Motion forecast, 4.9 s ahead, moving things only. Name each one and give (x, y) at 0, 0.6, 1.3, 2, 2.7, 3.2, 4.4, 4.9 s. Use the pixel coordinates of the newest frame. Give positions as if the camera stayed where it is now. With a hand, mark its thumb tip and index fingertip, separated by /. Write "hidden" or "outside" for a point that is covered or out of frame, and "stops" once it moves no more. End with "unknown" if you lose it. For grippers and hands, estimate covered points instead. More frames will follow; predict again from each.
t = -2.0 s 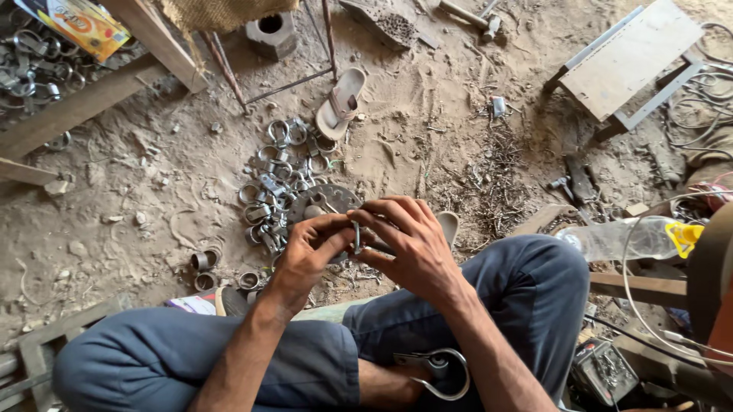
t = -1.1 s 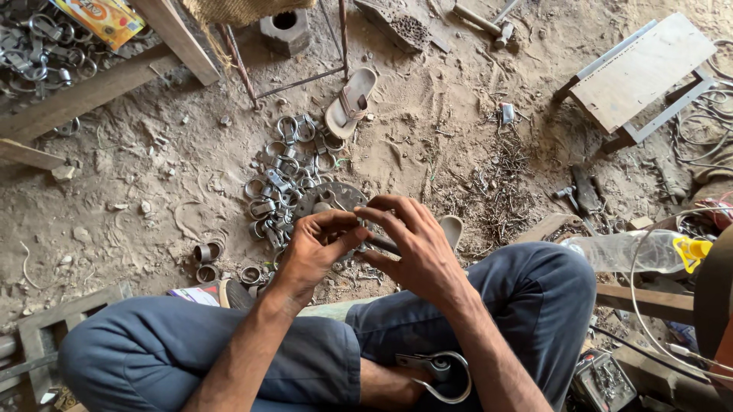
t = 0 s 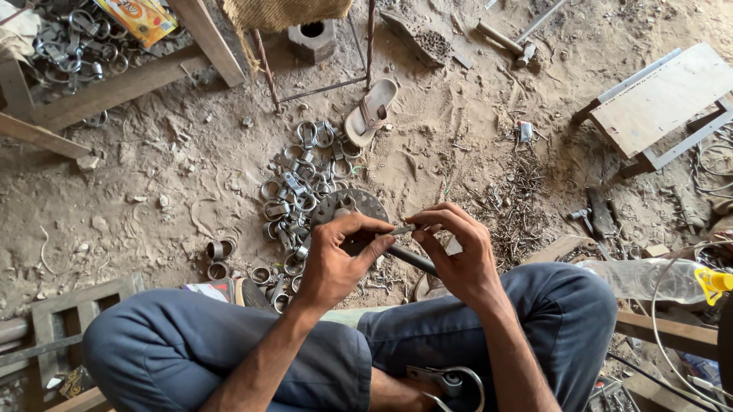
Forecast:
small silver bolt: (401, 230) (398, 245) (384, 245) (387, 264) (387, 263) (382, 257) (378, 256) (371, 247)
small metal nut: (411, 228) (401, 233) (391, 238) hidden hidden hidden hidden hidden
left hand: (393, 240)/(391, 228) (387, 253)/(392, 238) (384, 256)/(382, 241) (385, 251)/(397, 244) (391, 249)/(391, 246) (381, 249)/(385, 236) (387, 268)/(378, 259) (367, 243)/(379, 236)
right hand: (414, 233)/(413, 218) (414, 240)/(415, 241) (419, 248)/(405, 228) (386, 281)/(389, 242) (387, 279)/(387, 239) (382, 276)/(382, 233) (372, 283)/(369, 248) (380, 268)/(380, 227)

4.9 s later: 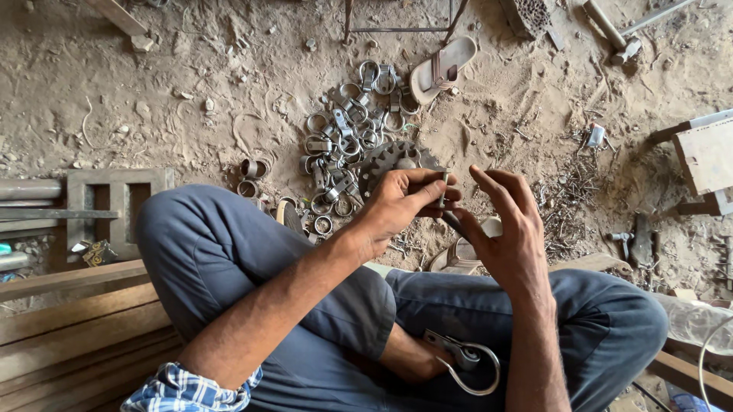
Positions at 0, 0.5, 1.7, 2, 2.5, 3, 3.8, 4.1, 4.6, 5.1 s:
small silver bolt: (443, 190) (396, 118) (456, 198) (464, 192) (451, 199) (454, 186) (467, 194) (468, 201) (449, 206) (524, 201)
left hand: (442, 184)/(455, 180) (405, 134)/(400, 94) (452, 208)/(465, 189) (452, 185)/(453, 191) (448, 184)/(453, 175) (438, 172)/(435, 201) (461, 199)/(453, 193) (460, 206)/(454, 198) (451, 213)/(449, 200) (469, 323)/(476, 306)
right hand: (456, 212)/(473, 167) (444, 223)/(453, 189) (474, 194)/(473, 179) (472, 200)/(480, 176) (470, 202)/(478, 189) (477, 194)/(483, 184) (522, 196)/(528, 178) (513, 210)/(500, 185) (455, 195)/(457, 196) (555, 178)/(520, 194)

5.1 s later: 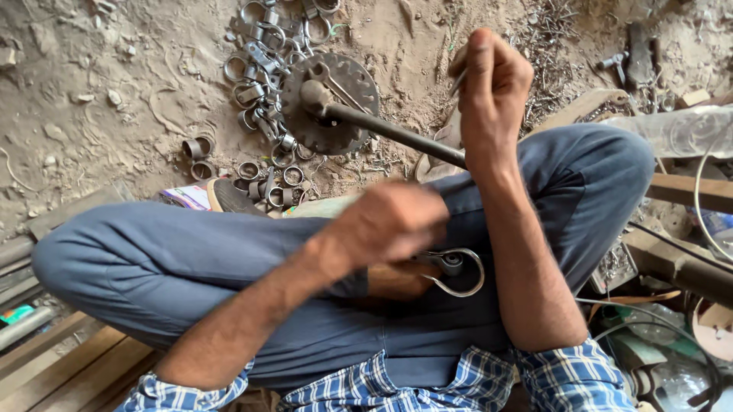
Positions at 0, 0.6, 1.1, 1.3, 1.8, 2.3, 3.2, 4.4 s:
small silver bolt: (457, 84) (465, 71) (483, 55) (484, 55) (495, 47) hidden hidden (418, 70)
silver ring clamp with flat bracket: (454, 268) (451, 284) (456, 289) (457, 285) (452, 268) (306, 75) (304, 79) (303, 95)
left hand: (438, 241)/(439, 222) (444, 271)/(464, 261) (459, 276)/(469, 267) (453, 276)/(469, 266) (440, 263)/(462, 247) (307, 85)/(305, 67) (316, 92)/(275, 54) (309, 113)/(288, 66)
right hand: (481, 40)/(453, 75) (500, 35)/(462, 66) (514, 23)/(478, 45) (518, 22)/(480, 45) (522, 15)/(487, 71) (406, 75)/(380, 102) (391, 86)/(400, 126) (434, 67)/(434, 61)

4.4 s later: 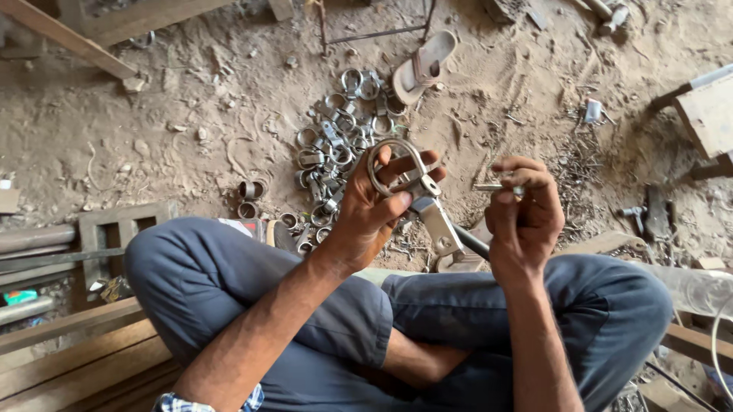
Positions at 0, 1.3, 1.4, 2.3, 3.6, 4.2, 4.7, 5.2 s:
small silver bolt: (493, 188) (445, 181) (437, 179) (441, 179) hidden hidden hidden hidden
silver ring clamp with flat bracket: (412, 185) (420, 190) (415, 186) (418, 188) (423, 185) (386, 171) (400, 175) (394, 174)
left hand: (408, 198)/(399, 161) (423, 201)/(411, 168) (419, 195)/(401, 169) (400, 191)/(400, 170) (429, 194)/(412, 172) (391, 163)/(400, 172) (388, 167)/(399, 183) (401, 168)/(394, 178)
right hand: (506, 189)/(507, 185) (474, 186)/(459, 168) (473, 193)/(449, 166) (447, 208)/(448, 171) (437, 206)/(444, 180) (481, 199)/(474, 179) (486, 205)/(472, 182) (473, 186)/(461, 176)

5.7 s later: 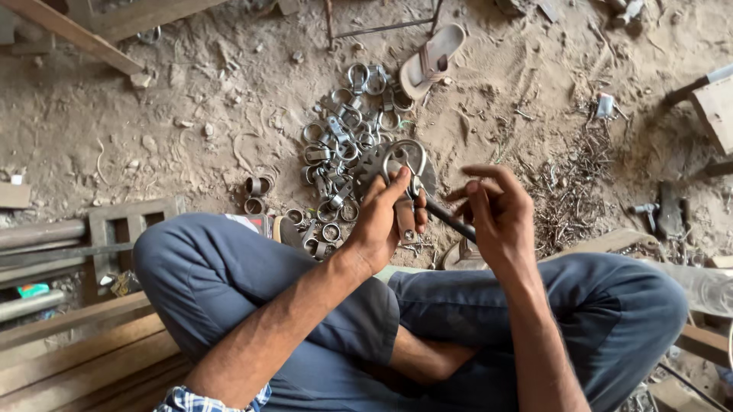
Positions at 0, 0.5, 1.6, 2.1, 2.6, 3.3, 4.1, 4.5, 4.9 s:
silver ring clamp with flat bracket: (405, 179) (413, 188) (416, 180) (421, 176) (426, 181) (432, 182) (422, 176) (422, 173) (427, 178)
left hand: (403, 171)/(408, 180) (395, 173)/(410, 172) (414, 183)/(407, 188) (418, 183)/(412, 184) (425, 183)/(419, 190) (427, 193)/(417, 195) (418, 178)/(417, 176) (419, 176)/(415, 182) (424, 182)/(417, 186)
right hand: (473, 188)/(461, 178) (458, 193)/(446, 175) (439, 206)/(440, 189) (443, 202)/(441, 193) (444, 193)/(442, 196) (454, 187)/(449, 216) (460, 189)/(447, 202) (444, 196)/(445, 191) (446, 202)/(443, 193)

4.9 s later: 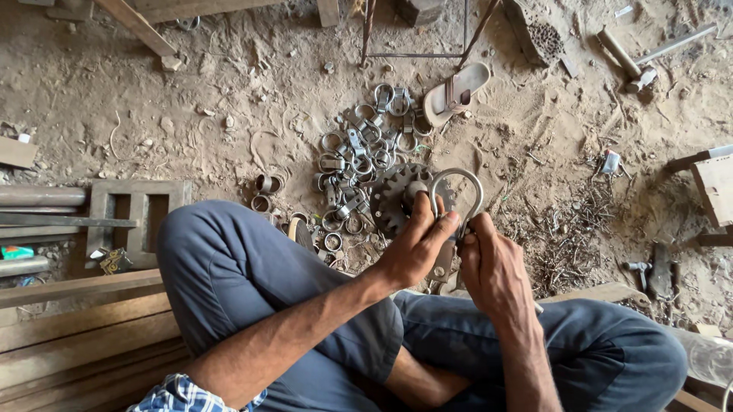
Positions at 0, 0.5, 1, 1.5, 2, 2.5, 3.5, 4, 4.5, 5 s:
silver ring clamp with flat bracket: (455, 209) (452, 202) (460, 194) (465, 196) (471, 205) (465, 194) (469, 195) (455, 200) (462, 196) (456, 203)
left hand: (452, 213)/(444, 215) (453, 210)/(445, 207) (462, 205)/(444, 204) (464, 210)/(456, 197) (469, 220)/(452, 208) (458, 206)/(446, 206) (462, 218)/(444, 205) (454, 207)/(439, 206) (457, 216)/(445, 210) (455, 211)/(447, 209)
right hand: (471, 235)/(468, 226) (469, 232)/(470, 234) (473, 223)/(469, 223) (467, 234)/(465, 228) (480, 224)/(467, 251) (478, 227)/(475, 221) (475, 219)/(459, 229) (466, 227)/(464, 233) (474, 225)/(464, 241) (474, 237)/(470, 230)

